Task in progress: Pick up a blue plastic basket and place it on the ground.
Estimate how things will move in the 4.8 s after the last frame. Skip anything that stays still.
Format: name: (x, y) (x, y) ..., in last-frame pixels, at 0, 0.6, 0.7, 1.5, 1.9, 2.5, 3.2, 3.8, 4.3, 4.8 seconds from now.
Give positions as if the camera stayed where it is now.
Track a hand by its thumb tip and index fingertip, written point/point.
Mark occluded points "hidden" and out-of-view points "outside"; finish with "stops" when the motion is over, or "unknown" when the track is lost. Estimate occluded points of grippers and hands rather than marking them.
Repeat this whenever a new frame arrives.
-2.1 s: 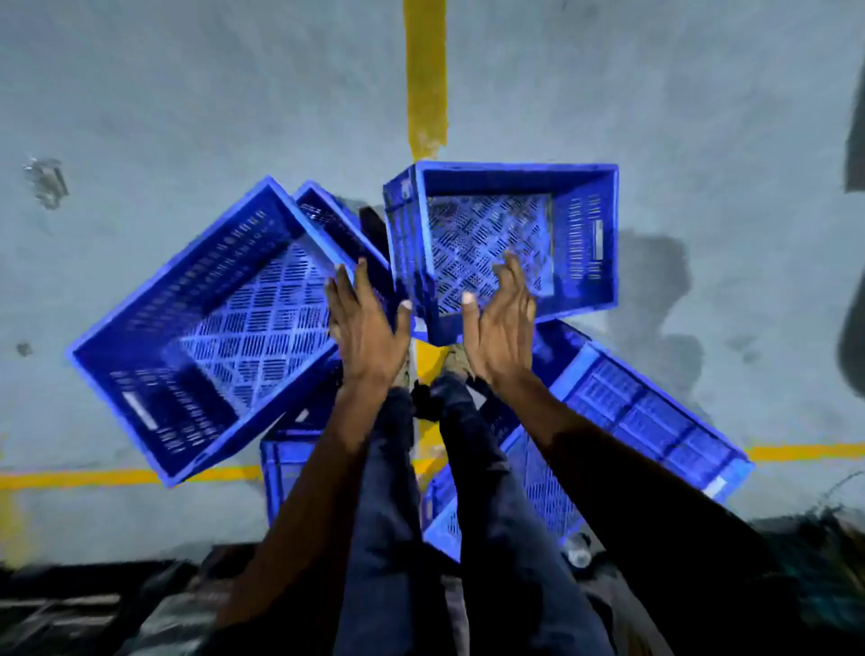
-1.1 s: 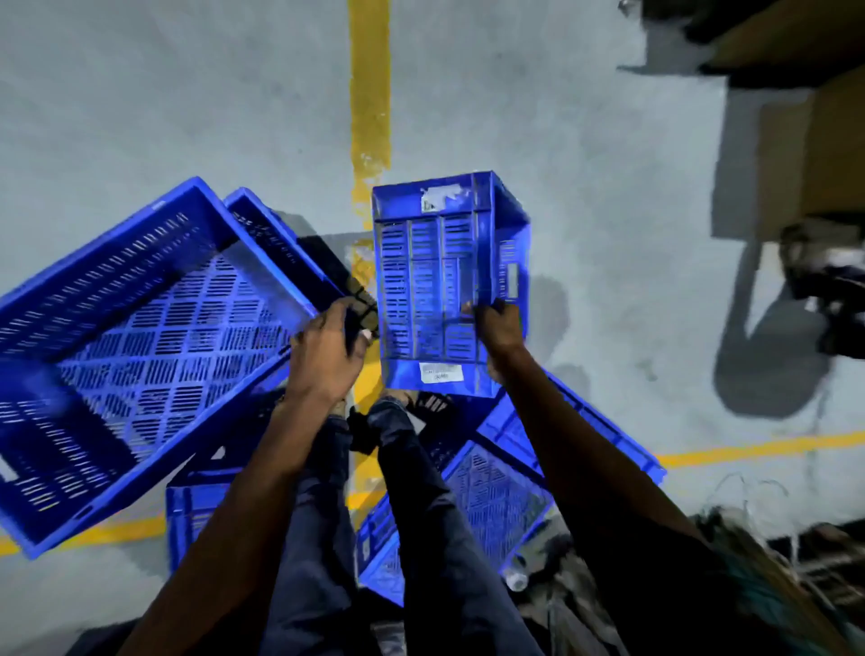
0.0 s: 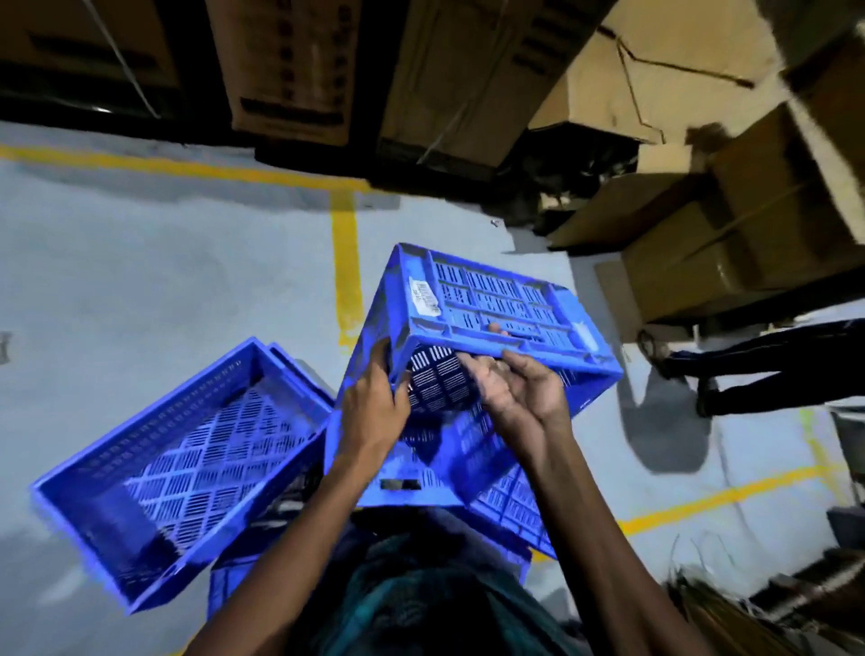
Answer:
blue plastic basket with lattice bottom: (462, 368) (440, 370) (439, 375) (408, 339) (374, 320) (361, 360) (414, 253) (360, 159) (339, 197) (334, 227)
left hand: (404, 376)/(383, 340) (406, 356)/(399, 327) (409, 353)/(405, 313) (301, 386)/(205, 385) (209, 381)/(148, 390) (147, 353)/(149, 378) (252, 206)/(233, 233) (228, 84)/(220, 114) (261, 157)/(252, 166) (268, 197)/(256, 211)
right hand: (490, 358)/(474, 339) (516, 372)/(541, 359) (529, 368)/(554, 369) (531, 340)/(544, 326) (586, 338)/(578, 353) (534, 341)/(533, 368) (546, 209)/(542, 241) (466, 121)/(465, 145) (407, 170)/(412, 181) (389, 205)/(390, 211)

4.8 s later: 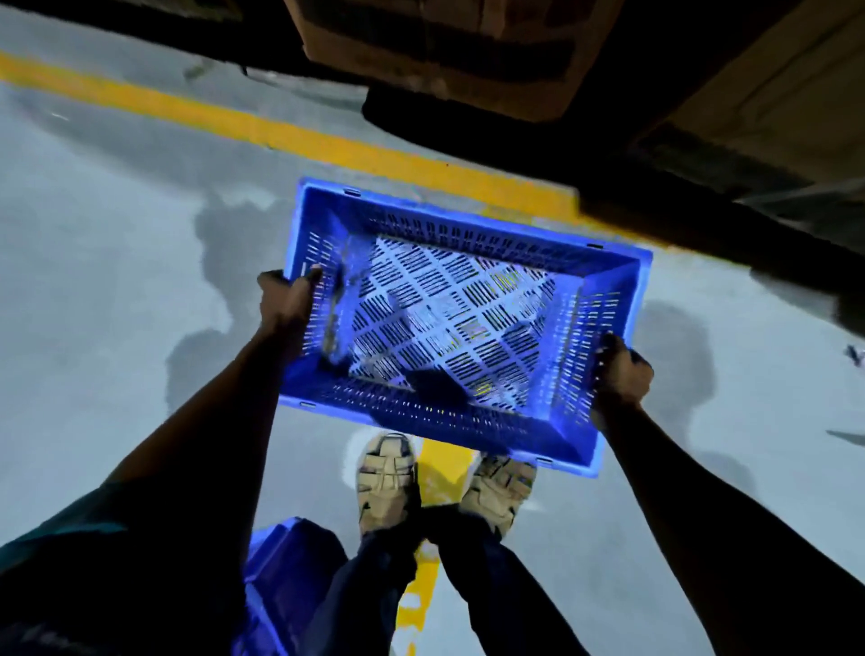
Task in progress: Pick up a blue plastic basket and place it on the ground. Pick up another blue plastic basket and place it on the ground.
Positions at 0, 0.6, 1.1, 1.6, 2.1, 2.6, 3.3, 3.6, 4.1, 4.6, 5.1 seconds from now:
blue plastic basket with lattice bottom: (457, 326) (453, 316) (455, 305) stops
blue plastic basket with lattice bottom: (164, 622) (164, 622) (164, 622) (164, 622) (164, 622) (164, 622) (172, 651) (184, 631) (228, 627) (259, 576) (242, 644)
left hand: (317, 269)/(297, 284) (350, 271)/(318, 272) (139, 603)/(120, 468) unknown
right hand: (601, 339)/(597, 356) (579, 333)/(607, 344) (526, 597)/(570, 509) unknown

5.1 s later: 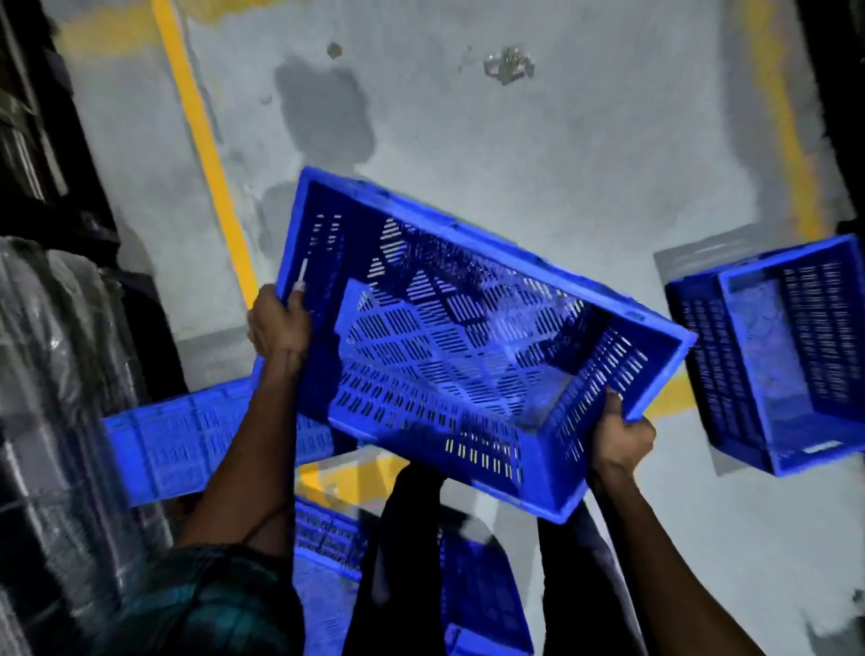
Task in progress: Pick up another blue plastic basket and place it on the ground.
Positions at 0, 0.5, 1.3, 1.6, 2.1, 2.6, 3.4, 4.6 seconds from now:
blue plastic basket with lattice bottom: (459, 345) (514, 451) outside outside outside outside outside outside
left hand: (294, 282)/(284, 300) (235, 400)/(224, 412) outside outside outside outside outside/(851, 256) outside
right hand: (612, 391)/(603, 409) (812, 534)/(788, 564) outside outside outside outside outside outside

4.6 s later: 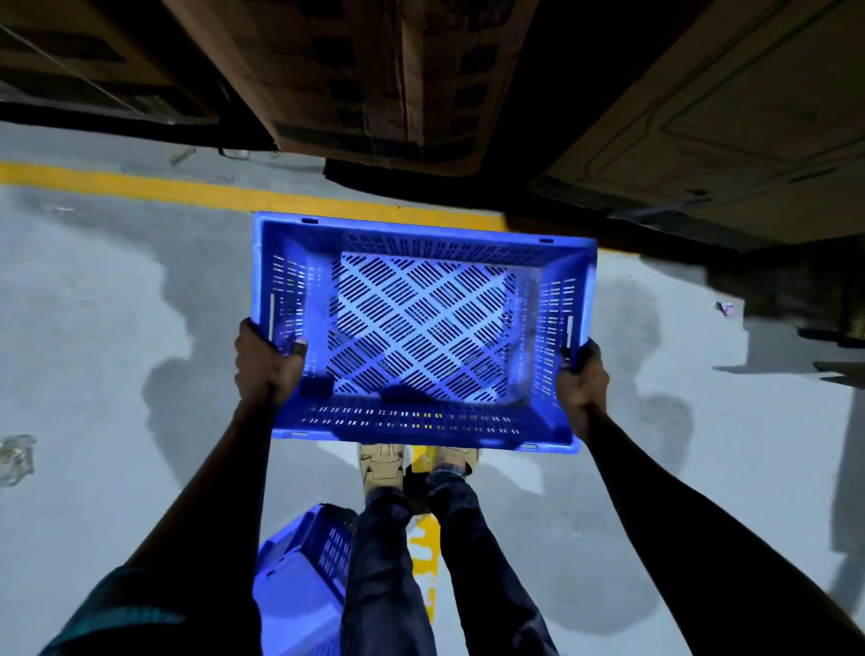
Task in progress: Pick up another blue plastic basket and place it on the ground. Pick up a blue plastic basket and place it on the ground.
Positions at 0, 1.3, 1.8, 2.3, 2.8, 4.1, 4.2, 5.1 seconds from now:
blue plastic basket with lattice bottom: (424, 331) (405, 358) stops
blue plastic basket with solid bottom: (304, 584) (304, 584) (304, 584) (304, 584) (274, 606) (280, 646) outside outside

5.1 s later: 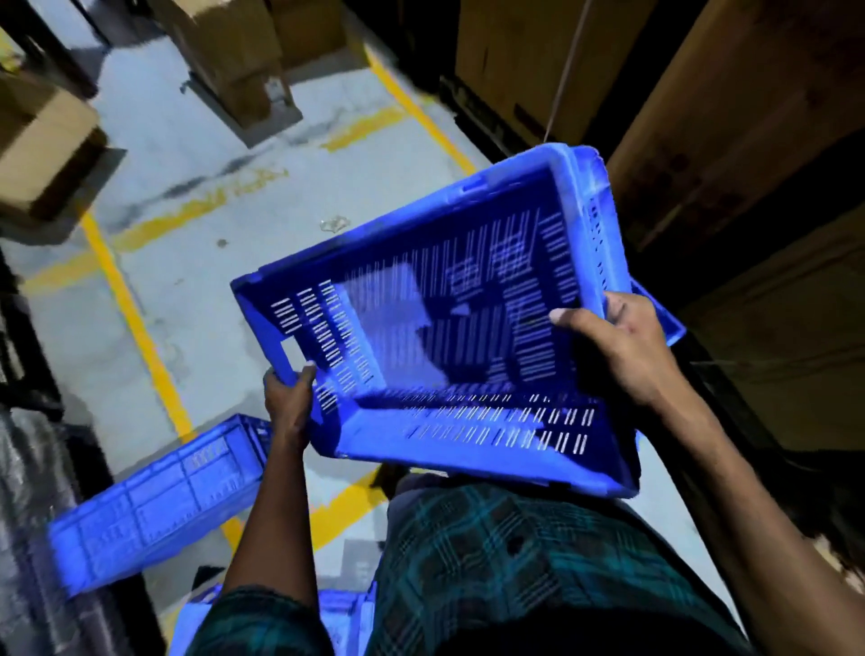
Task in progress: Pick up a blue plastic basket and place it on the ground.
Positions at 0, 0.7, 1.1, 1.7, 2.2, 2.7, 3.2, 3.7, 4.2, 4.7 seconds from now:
blue plastic basket with solid bottom: (446, 325) (583, 306) (584, 290) (578, 283) (598, 290) (609, 281) stops
left hand: (310, 367)/(290, 369) (463, 247)/(449, 257) (504, 204)/(489, 211) (529, 193)/(519, 198) (566, 204)/(561, 208) (571, 204)/(569, 199) (570, 211)/(567, 198) (597, 239)/(587, 232) (631, 318)/(638, 327) (579, 497)/(586, 519)
right hand: (549, 313)/(588, 338) (771, 305)/(761, 319) (731, 305)/(725, 319) (684, 319)/(682, 319) (690, 326)/(686, 332) (697, 329)/(700, 318) (689, 342)/(709, 339) (662, 341)/(671, 355) (591, 386)/(606, 403) (443, 538)/(448, 563)

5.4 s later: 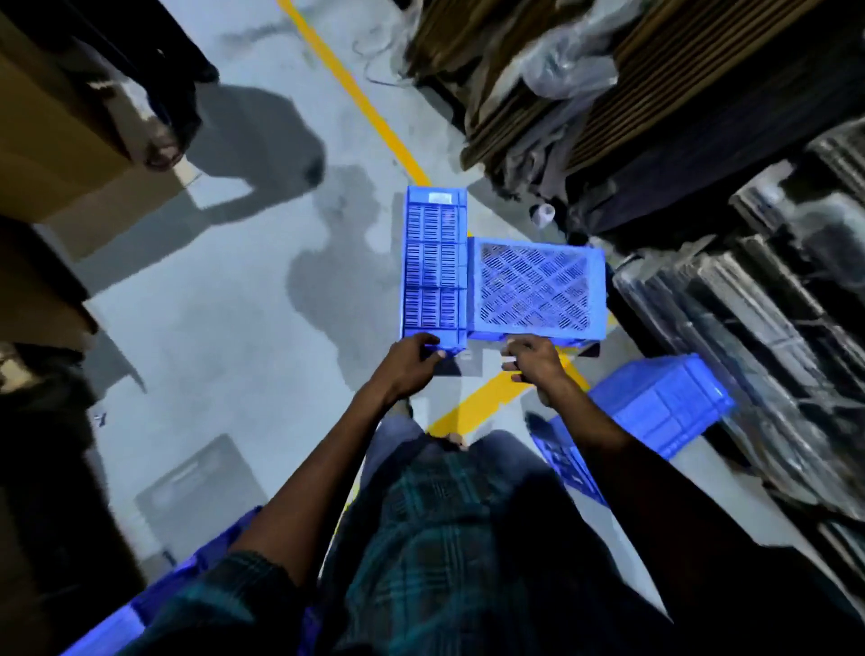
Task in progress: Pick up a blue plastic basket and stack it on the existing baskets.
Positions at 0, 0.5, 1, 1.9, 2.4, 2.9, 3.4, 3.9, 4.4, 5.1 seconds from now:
blue plastic basket with lattice bottom: (435, 271) (435, 271) (427, 272) (359, 334) (312, 390) (291, 494) (211, 571) (251, 616) outside outside
left hand: (442, 354)/(436, 342) (419, 306)/(400, 301) (394, 313)/(390, 315) (329, 329)/(299, 327) (355, 473)/(331, 453) (259, 618)/(224, 619) outside outside outside outside
right hand: (511, 348)/(505, 345) (476, 326)/(473, 333) (449, 314)/(450, 328) (382, 301)/(368, 300) (398, 354)/(381, 359) (391, 415)/(404, 444) (405, 508)/(410, 490) (338, 468)/(341, 459) (136, 640)/(112, 619) outside

